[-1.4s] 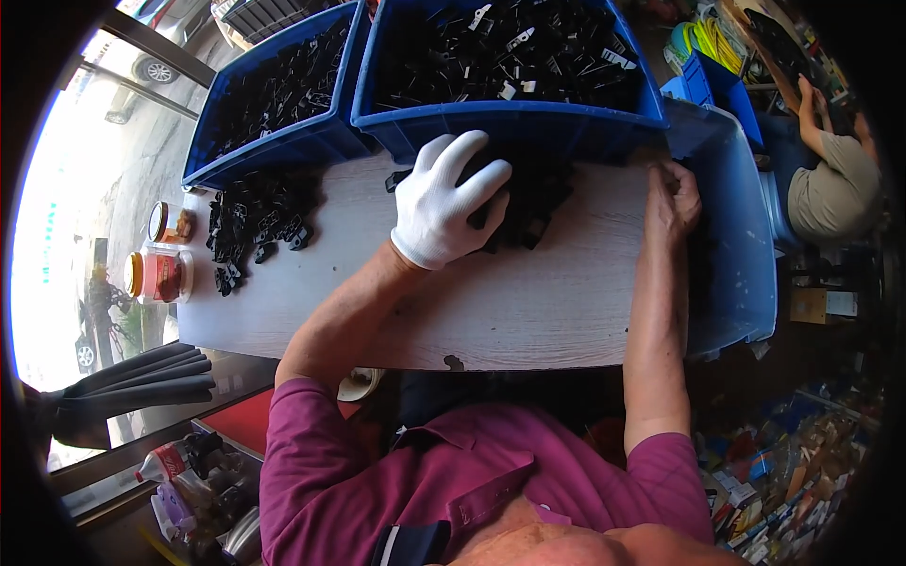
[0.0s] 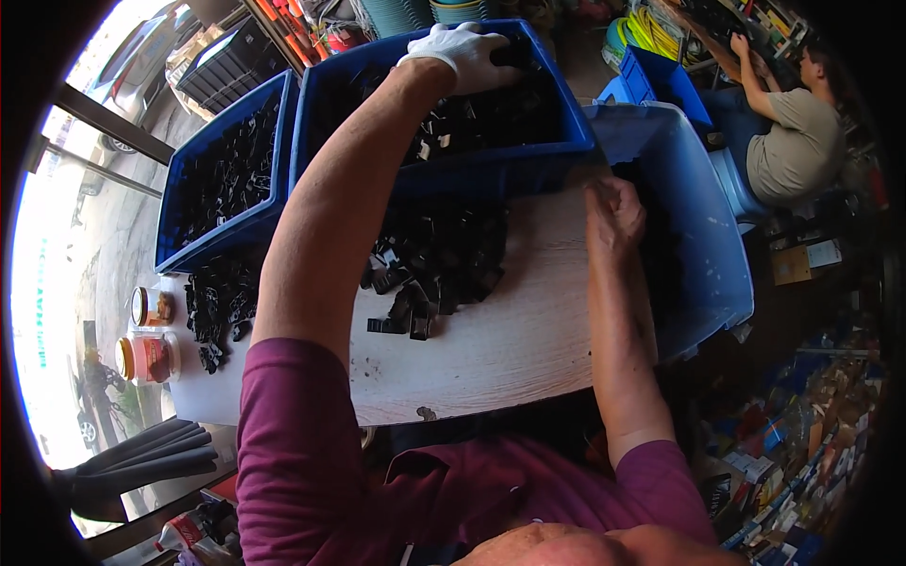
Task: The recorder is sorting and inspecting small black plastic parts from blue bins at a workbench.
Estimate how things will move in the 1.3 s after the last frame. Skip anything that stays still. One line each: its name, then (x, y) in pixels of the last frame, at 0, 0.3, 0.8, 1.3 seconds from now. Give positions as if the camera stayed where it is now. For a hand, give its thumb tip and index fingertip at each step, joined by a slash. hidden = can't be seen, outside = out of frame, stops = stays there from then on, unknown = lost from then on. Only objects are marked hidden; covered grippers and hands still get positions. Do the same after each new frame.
handful of black plastic parts: (507, 59) (473, 61) (472, 66) (493, 64)
left hand: (516, 74)/(498, 37) (479, 77)/(469, 44) (477, 85)/(469, 44) (498, 88)/(492, 48)
right hand: (586, 182)/(597, 181) (587, 182)/(597, 182) (590, 181)/(602, 179) (609, 177)/(619, 171)

